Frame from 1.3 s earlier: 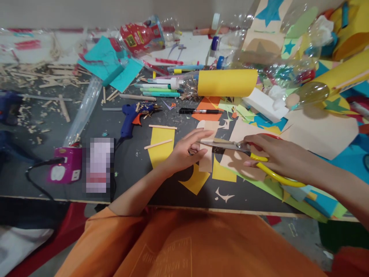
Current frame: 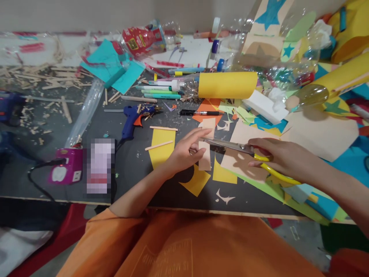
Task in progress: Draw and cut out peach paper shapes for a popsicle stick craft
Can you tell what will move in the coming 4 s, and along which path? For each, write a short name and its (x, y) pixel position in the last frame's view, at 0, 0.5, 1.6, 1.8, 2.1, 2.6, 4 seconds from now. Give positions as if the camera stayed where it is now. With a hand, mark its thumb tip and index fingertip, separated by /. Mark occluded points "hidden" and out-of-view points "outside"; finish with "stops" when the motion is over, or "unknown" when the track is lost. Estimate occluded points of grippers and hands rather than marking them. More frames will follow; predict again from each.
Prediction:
scissors with red and yellow handles: (253, 152) (270, 146) (269, 142) stops
black pen: (201, 113) (201, 113) (201, 113) (201, 113) (201, 113) (201, 113) (245, 140)
peach paper piece, trimmed to a rounded shape: (208, 129) (213, 135) (221, 132) (220, 132) (213, 139) (214, 141) (210, 142)
rectangular peach paper offcut: (205, 157) (225, 162) stops
left hand: (205, 148)/(212, 131) (208, 148)/(218, 139) (143, 114)/(140, 118) (175, 123)/(174, 125) (213, 138)/(207, 146) (209, 153)/(213, 148) (213, 163)/(215, 153)
right hand: (247, 160)/(246, 149) (268, 151)/(267, 142) (220, 130)/(225, 128) (218, 133)/(223, 129) (215, 139)/(217, 139) (216, 137)/(212, 133) (217, 138)/(217, 137)

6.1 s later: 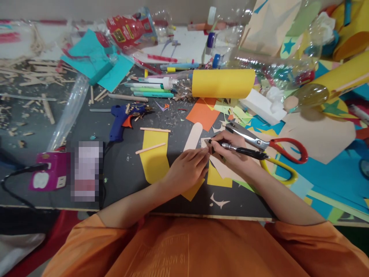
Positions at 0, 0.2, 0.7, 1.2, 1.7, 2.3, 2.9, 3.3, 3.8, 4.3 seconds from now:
black pen: (238, 149) (235, 150) (242, 149) (241, 148) (244, 148) (249, 147) (228, 156) (243, 158) (199, 173) (199, 173)
peach paper piece, trimmed to a rounded shape: (205, 144) (204, 144) (205, 144) (205, 144) (205, 143) (206, 143) (205, 144) (208, 150) (191, 134) (186, 139)
left hand: (207, 167)/(209, 155) (207, 167)/(210, 156) (207, 166)/(209, 154) (206, 166)/(210, 154) (206, 165)/(210, 154) (206, 166)/(210, 154) (205, 165)/(211, 154) (210, 153)/(205, 148) (197, 141)/(190, 138) (189, 140)/(189, 139)
right hand: (210, 143)/(212, 149) (210, 143)/(212, 149) (213, 142)/(216, 148) (214, 141)/(217, 148) (216, 143)/(221, 148) (220, 142)/(224, 148) (211, 139)/(205, 138) (216, 140)/(213, 135) (247, 152)/(235, 137) (270, 157)/(263, 138)

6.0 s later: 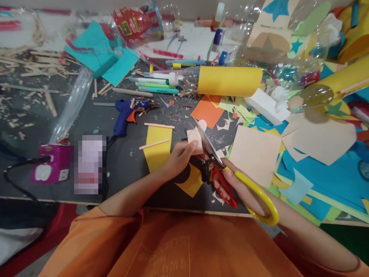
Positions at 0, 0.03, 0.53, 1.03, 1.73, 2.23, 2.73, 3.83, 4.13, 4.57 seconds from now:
scissors with red and yellow handles: (222, 167) (222, 167) (220, 166) (226, 167) (236, 170) (238, 170) (240, 173) (240, 179) (242, 179) (238, 177)
left hand: (199, 139)/(202, 161) (199, 139)/(202, 161) (202, 139)/(203, 161) (203, 138)/(203, 160) (203, 141)/(206, 155) (202, 139)/(204, 150) (201, 138)/(203, 147) (200, 136)/(199, 145) (201, 139)/(199, 148) (203, 143)/(200, 150)

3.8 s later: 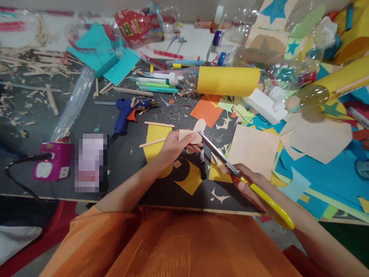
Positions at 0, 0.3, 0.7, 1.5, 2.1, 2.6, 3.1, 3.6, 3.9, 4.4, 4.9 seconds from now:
scissors with red and yellow handles: (238, 176) (240, 175) (236, 173) (238, 174) (267, 147) (269, 143) stops
black pen: (202, 162) (202, 162) (202, 162) (202, 162) (202, 162) (202, 162) (222, 149) (225, 143) stops
peach paper piece, trimmed to a rounded shape: (190, 137) (191, 140) (192, 141) (191, 139) (179, 125) (179, 126) (189, 132) (192, 135) (199, 138) (204, 144) (197, 139)
rounded peach paper strip: (200, 126) (200, 126) (200, 126) (200, 126) (200, 126) (200, 126) (200, 126) (197, 145) (205, 130) (211, 127) (214, 133)
left hand: (199, 134)/(199, 143) (200, 137)/(198, 146) (202, 141)/(200, 148) (201, 138)/(198, 147) (181, 124)/(192, 127) (184, 123)/(186, 123) (191, 128)/(190, 132) (190, 130)/(190, 134) (197, 136)/(196, 139) (201, 141)/(203, 140) (201, 138)/(201, 133)
right hand: (233, 181)/(222, 175) (236, 183)/(224, 177) (233, 179)/(220, 174) (233, 179)/(221, 175) (261, 152)/(263, 142) (221, 153)/(216, 149) (219, 131)/(212, 126) (205, 143)/(197, 134) (218, 140)/(207, 129) (207, 147)/(210, 149) (228, 133)/(223, 133)

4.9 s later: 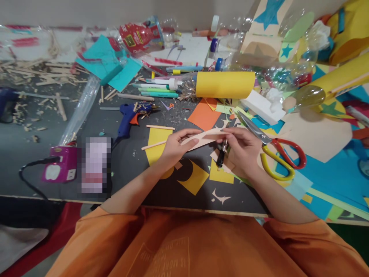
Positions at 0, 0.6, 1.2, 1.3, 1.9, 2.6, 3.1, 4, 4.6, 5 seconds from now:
black pen: (222, 151) (222, 151) (222, 151) (222, 151) (222, 151) (222, 151) (235, 131) (235, 142) stops
peach paper piece, trimmed to a rounded shape: (197, 141) (200, 145) (201, 146) (202, 145) (205, 148) (195, 135) (196, 137) (202, 145) stops
rounded peach paper strip: (213, 135) (206, 144) (205, 145) (205, 144) (207, 148) (197, 135) (199, 136) (204, 145) stops
left hand: (200, 139)/(201, 134) (203, 146)/(204, 141) (202, 143)/(201, 143) (201, 142)/(200, 142) (204, 147)/(205, 143) (195, 136)/(191, 132) (196, 138)/(193, 133) (204, 145)/(202, 142) (205, 146)/(202, 140) (203, 144)/(201, 139)
right hand: (226, 134)/(221, 134) (214, 141)/(212, 140) (213, 142)/(214, 139) (213, 142)/(217, 133) (203, 147)/(207, 152) (219, 151)/(216, 156) (215, 136)/(216, 130) (203, 146)/(204, 149) stops

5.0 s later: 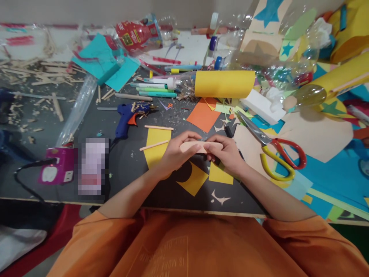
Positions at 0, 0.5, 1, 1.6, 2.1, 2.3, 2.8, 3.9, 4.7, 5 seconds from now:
blue hot glue gun: (128, 114) (128, 114) (141, 97) (169, 123) (176, 126) (176, 126) (177, 128) (176, 126) (174, 124) (174, 123)
peach paper piece, trimmed to a rounded shape: (201, 147) (206, 138) (210, 134) (211, 134) (212, 134) (212, 134) (211, 134) (210, 137) (206, 138) (206, 138)
rounded peach paper strip: (203, 147) (206, 138) (210, 134) (211, 134) (212, 134) (212, 134) (211, 134) (210, 137) (206, 138) (206, 138)
left hand: (202, 145)/(201, 140) (130, 107)/(118, 114) (153, 112)/(136, 104) (168, 133)/(160, 123) (169, 135)/(165, 125) (168, 135)/(164, 124) (170, 135)/(162, 127) (167, 134)/(163, 127) (166, 133)/(164, 122) (164, 131)/(159, 125)
right hand: (203, 144)/(206, 150) (210, 137)/(214, 142) (213, 133)/(217, 138) (212, 132)/(218, 138) (211, 132)/(217, 138) (212, 132)/(218, 138) (211, 132)/(217, 137) (209, 134)/(215, 140) (207, 135)/(213, 142) (208, 136)/(212, 143)

